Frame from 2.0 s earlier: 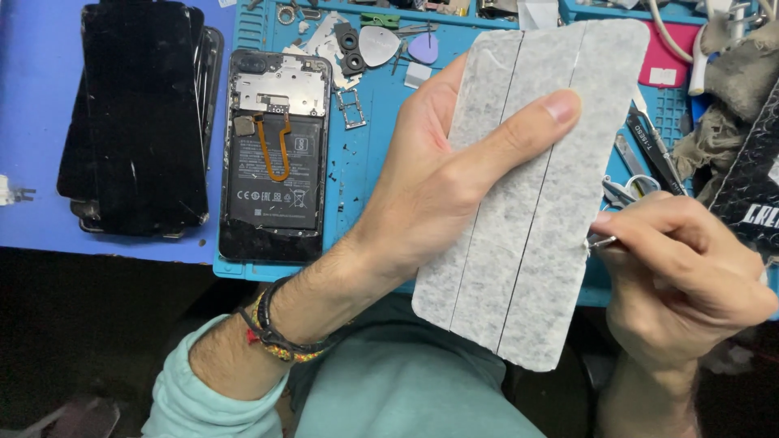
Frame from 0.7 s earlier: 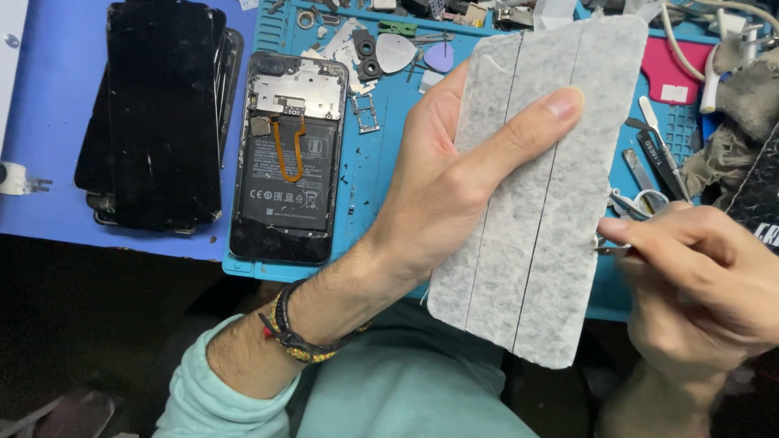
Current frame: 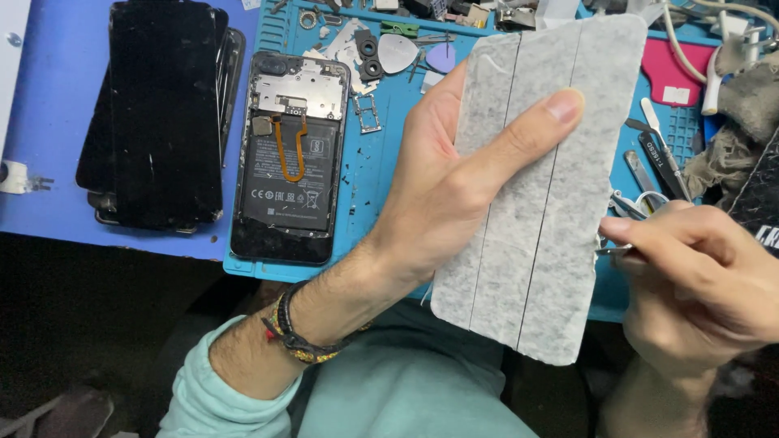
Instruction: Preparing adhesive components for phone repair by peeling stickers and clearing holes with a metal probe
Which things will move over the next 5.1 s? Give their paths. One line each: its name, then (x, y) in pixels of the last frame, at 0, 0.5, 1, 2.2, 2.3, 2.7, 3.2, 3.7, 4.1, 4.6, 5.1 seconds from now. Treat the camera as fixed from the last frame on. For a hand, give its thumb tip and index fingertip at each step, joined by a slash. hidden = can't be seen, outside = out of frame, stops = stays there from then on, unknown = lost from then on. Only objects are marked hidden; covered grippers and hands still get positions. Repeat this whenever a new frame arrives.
white tape-covered panel: (537, 191) (541, 191) (537, 196) (529, 190) (524, 187) (528, 182) (518, 183) (520, 180) (522, 182) (516, 171) (538, 176)
thin metal probe: (626, 249) (670, 267) (634, 256) (623, 260) (621, 260) (675, 249) (614, 283) (616, 254) (659, 254) (666, 274) (621, 257)
left hand: (567, 107)/(565, 84) (577, 117)/(568, 82) (579, 127)/(572, 95) (565, 115)/(562, 90) (559, 110)/(552, 86) (558, 104)/(557, 70) (538, 92)/(545, 63) (544, 93)/(547, 62) (555, 102)/(554, 71) (552, 91)/(550, 54) (584, 106)/(574, 64)
right hand: (620, 238)/(621, 224) (679, 260)/(655, 238) (644, 241)/(633, 227) (633, 245)/(622, 228) (628, 253)/(618, 229) (672, 242)/(669, 216) (618, 274)/(603, 259) (613, 245)/(618, 223) (652, 239)/(655, 223) (668, 261)/(658, 239) (632, 243)/(629, 224)

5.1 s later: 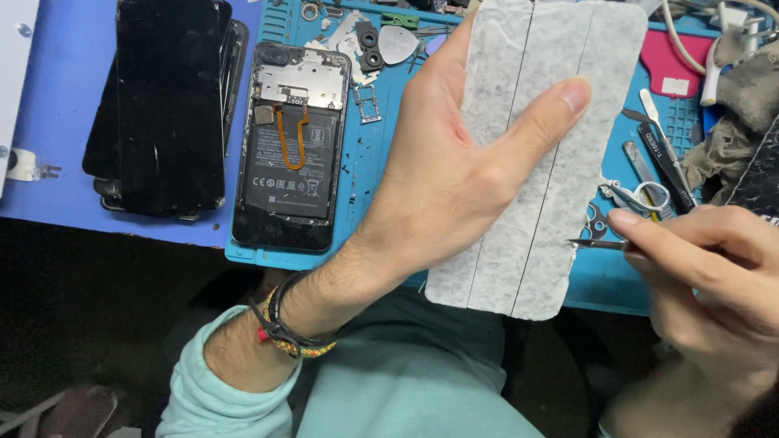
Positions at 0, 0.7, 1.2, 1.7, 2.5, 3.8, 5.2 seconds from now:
white tape-covered panel: (536, 158) (539, 156) (506, 141) (530, 162) (522, 161) (535, 158) (586, 82)
thin metal probe: (621, 246) (638, 261) (628, 262) (609, 271) (714, 266) (643, 255) hidden
left hand: (580, 87)/(571, 47) (584, 82)/(568, 49) (546, 43)/(518, 43) (573, 88)/(567, 59) (555, 67)/(554, 44) (558, 56)/(564, 32) (607, 124)/(594, 88)
right hand: (632, 233)/(628, 213) (655, 266)/(635, 233) (658, 273)/(618, 232) (623, 259)/(595, 245) (705, 255)/(697, 230) (639, 226)/(640, 228) (582, 257)/(595, 238)

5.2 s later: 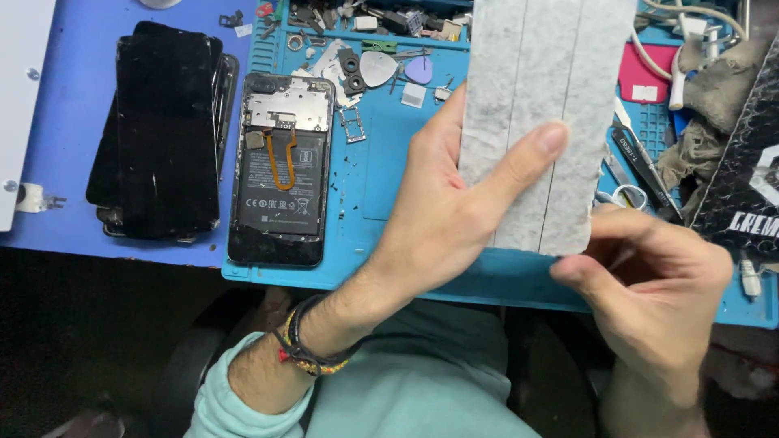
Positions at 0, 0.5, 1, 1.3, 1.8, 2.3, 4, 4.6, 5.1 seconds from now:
white tape-covered panel: (542, 97) (523, 112) (549, 126) (545, 119) (551, 127) (507, 104) (517, 116) (508, 110) (507, 103)
thin metal probe: hidden (638, 230) (616, 238) (657, 243) (637, 261) (630, 245) (693, 250) (628, 227) (642, 208)
left hand: (553, 137)/(546, 103) (558, 159)/(537, 102) (573, 171)/(559, 115) (574, 169)/(556, 100) (576, 170)/(566, 97) (543, 144)/(521, 85) (549, 152)/(545, 99) (545, 145)/(533, 91) (545, 147)/(522, 83)
right hand: (556, 261)/(569, 242) (643, 236)/(635, 217) (618, 234)/(610, 224) (672, 249)/(643, 220) (654, 265)/(623, 239) (639, 216)/(625, 221) (694, 249)/(678, 216) (676, 205)/(637, 196) (694, 194)/(651, 192)

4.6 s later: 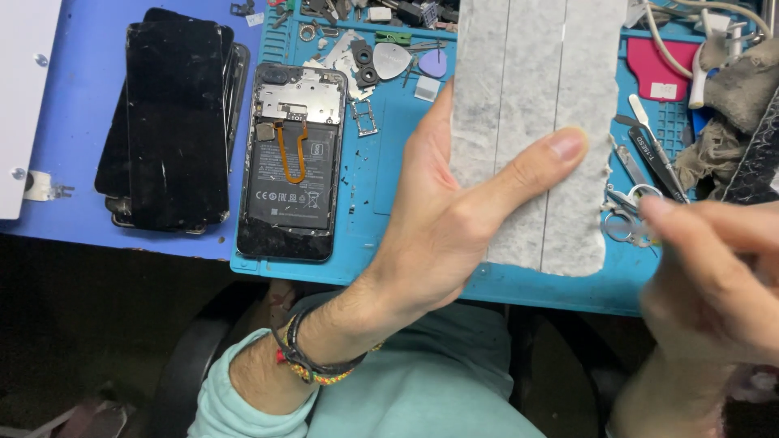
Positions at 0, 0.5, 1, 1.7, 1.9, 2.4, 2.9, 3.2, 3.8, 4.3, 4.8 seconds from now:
white tape-covered panel: (536, 107) (536, 99) (541, 94) (591, 95) (567, 101) (541, 93) (544, 90) (557, 91) (547, 77) (585, 82) (593, 104)
thin metal probe: (648, 229) (663, 210) (727, 202) (688, 247) (692, 246) (703, 246) (735, 219) (664, 187) (722, 315) (745, 263) (743, 231)
left hand: (576, 144)/(561, 88) (577, 146)/(550, 79) (577, 150)/(543, 83) (612, 171)/(568, 103) (600, 161)/(573, 85) (576, 145)/(549, 88) (600, 176)/(549, 84) (612, 177)/(550, 72) (613, 160)/(544, 68) (631, 187)/(549, 92) (634, 202)/(577, 97)
right hand: (699, 208)/(659, 198) (719, 196)/(674, 194) (736, 201)/(711, 164) (686, 183)/(683, 190) (747, 180)/(708, 227) (633, 199)/(660, 157) (708, 206)/(686, 196) (670, 218)/(643, 170) (597, 229)/(631, 208) (629, 217)/(635, 201) (632, 252)/(629, 248)

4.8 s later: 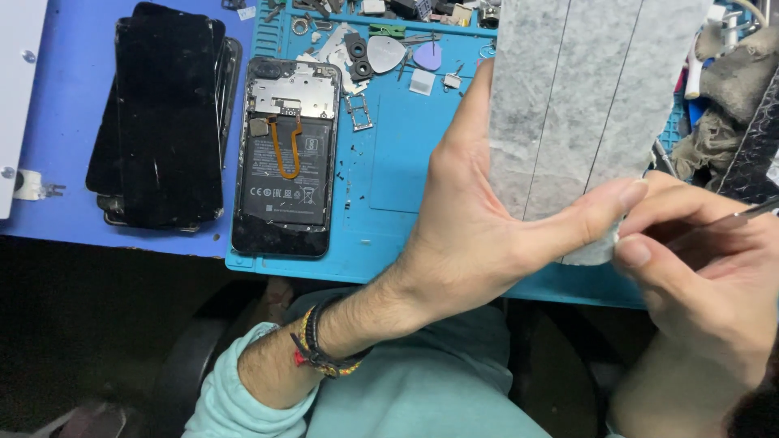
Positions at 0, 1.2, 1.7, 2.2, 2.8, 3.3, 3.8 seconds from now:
white tape-covered panel: (585, 91) (582, 107) (580, 109) (565, 98) (586, 108) (594, 108) (611, 127)
thin metal probe: (738, 218) (640, 225) (640, 237) (691, 231) (636, 255) (651, 251) (642, 277)
left hand: (628, 187)/(570, 83) (626, 188)/(607, 92) (629, 188)/(605, 98) (619, 177)/(593, 94) (622, 196)/(586, 91) (638, 195)/(595, 85) (642, 219)/(604, 104)
right hand: (627, 241)/(625, 237) (643, 227)/(634, 213) (638, 232)/(630, 212) (697, 235)/(659, 202) (636, 251)/(628, 224) (654, 243)/(644, 224) (660, 280)/(627, 264)

